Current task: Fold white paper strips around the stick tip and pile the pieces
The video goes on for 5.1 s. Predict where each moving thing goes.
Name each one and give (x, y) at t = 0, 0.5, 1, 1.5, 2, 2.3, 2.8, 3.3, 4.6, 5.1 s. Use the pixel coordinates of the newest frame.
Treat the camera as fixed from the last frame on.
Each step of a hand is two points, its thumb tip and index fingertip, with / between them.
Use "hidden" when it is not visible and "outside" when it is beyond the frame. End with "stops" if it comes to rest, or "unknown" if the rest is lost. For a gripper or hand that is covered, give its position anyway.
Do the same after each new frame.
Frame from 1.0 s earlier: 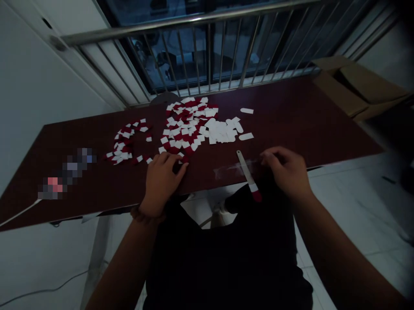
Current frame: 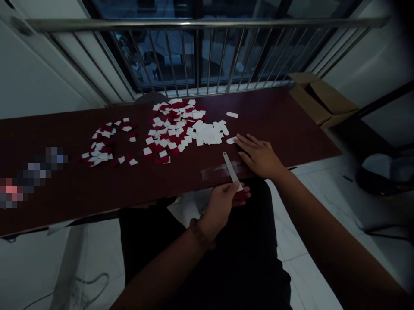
white paper strip: (232, 140) (257, 166) (260, 170) (239, 173) (237, 174) (236, 175) (237, 180) hidden hidden hidden
left hand: (238, 181)/(245, 186) (240, 186)/(247, 187) (240, 188)/(247, 190) (243, 188)/(244, 193) (235, 187)/(233, 186) (235, 186)/(231, 186) (233, 184)/(229, 184) (242, 186)/(245, 190) (241, 188)/(241, 190) (240, 187)/(247, 184)
right hand: (241, 152)/(234, 140) (263, 175)/(258, 169) (267, 173)/(262, 169) (242, 171)/(242, 163) (238, 171)/(235, 168) (237, 172)/(235, 169) (240, 179)/(234, 178) (251, 183)/(234, 168) (244, 187)/(243, 200) (240, 189)/(237, 202)

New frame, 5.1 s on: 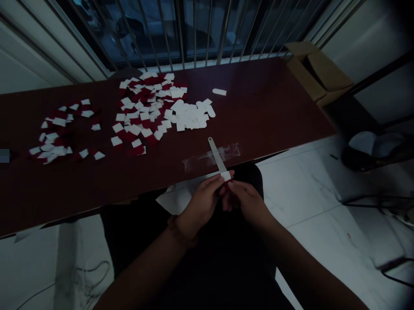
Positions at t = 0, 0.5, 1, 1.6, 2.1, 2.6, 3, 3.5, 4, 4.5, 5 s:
left hand: (226, 178)/(235, 174) (217, 180)/(223, 184) (215, 183)/(224, 173) (212, 183)/(217, 176) (226, 180)/(226, 187) (227, 177)/(228, 183) (225, 177)/(224, 189) (224, 176)/(225, 186) (231, 197)/(224, 186) (231, 192)/(223, 187) (232, 192)/(222, 184)
right hand: (227, 181)/(223, 194) (228, 180)/(222, 193) (226, 175)/(223, 190) (230, 176)/(222, 189) (232, 181)/(231, 195) (230, 182)/(224, 194) (230, 176)/(230, 192) (229, 179)/(228, 193) (234, 187)/(232, 193) (233, 189)/(234, 191) (232, 189)/(233, 189)

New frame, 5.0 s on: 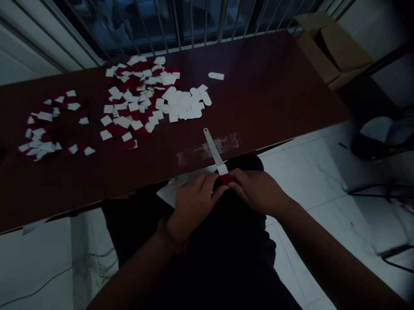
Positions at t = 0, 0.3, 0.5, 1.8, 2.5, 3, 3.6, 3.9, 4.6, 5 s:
left hand: (228, 187)/(218, 178) (227, 187)/(221, 180) (227, 187)/(221, 181) (223, 173)/(222, 182) (224, 175)/(223, 184) (229, 181)/(231, 191) (226, 177)/(226, 181) (224, 173)/(224, 175) (221, 168)/(223, 177) (219, 166)/(220, 180)
right hand: (229, 183)/(231, 182) (229, 183)/(231, 182) (229, 183)/(232, 184) (232, 173)/(232, 189) (233, 173)/(231, 185) (234, 174)/(233, 183) (229, 176)/(229, 183) (228, 169)/(227, 177) (226, 171)/(227, 186) (225, 172)/(222, 186)

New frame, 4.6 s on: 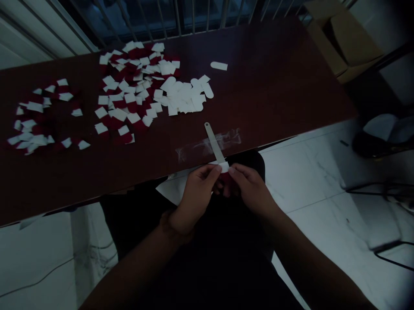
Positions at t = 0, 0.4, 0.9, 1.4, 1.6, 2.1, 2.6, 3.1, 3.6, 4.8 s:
red fabric piece with white end: (225, 172) (225, 172) (225, 172) (228, 204) (211, 199) (93, 119) hidden hidden hidden hidden
red fabric piece with white end: (65, 143) (65, 143) (65, 143) (65, 143) (65, 143) (65, 143) (65, 143) (146, 181) (225, 196) (229, 188)
left hand: (222, 165)/(224, 174) (220, 163)/(221, 177) (220, 166)/(225, 182) (227, 207)/(231, 218) (211, 201)/(219, 212) (102, 117)/(117, 122) (52, 160)/(52, 150) (141, 181)/(147, 174) (220, 200)/(221, 202) (227, 184)/(225, 189)
right hand: (227, 168)/(228, 183) (226, 170)/(222, 184) (230, 170)/(225, 189) (230, 208)/(232, 227) (233, 204)/(231, 224) (241, 175)/(235, 191) (262, 123)/(255, 124) (264, 128)/(255, 135) (221, 201)/(220, 194) (229, 184)/(229, 190)

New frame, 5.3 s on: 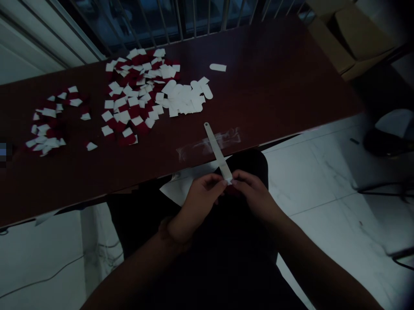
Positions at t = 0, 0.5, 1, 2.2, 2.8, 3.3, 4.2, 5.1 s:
red fabric piece with white end: (230, 185) (230, 184) (228, 179) (227, 175) stops
left hand: (228, 180)/(227, 185) (229, 178)/(227, 184) (227, 173)/(225, 178) (221, 166)/(223, 179) (225, 169)/(227, 177) (220, 166)/(223, 171) (221, 163)/(222, 173) (220, 167)/(228, 175)
right hand: (230, 180)/(229, 186) (233, 175)/(231, 180) (228, 170)/(228, 176) (232, 171)/(232, 183) (236, 167)/(233, 178) (225, 163)/(229, 170) (225, 161)/(227, 169) (228, 113)/(225, 115)

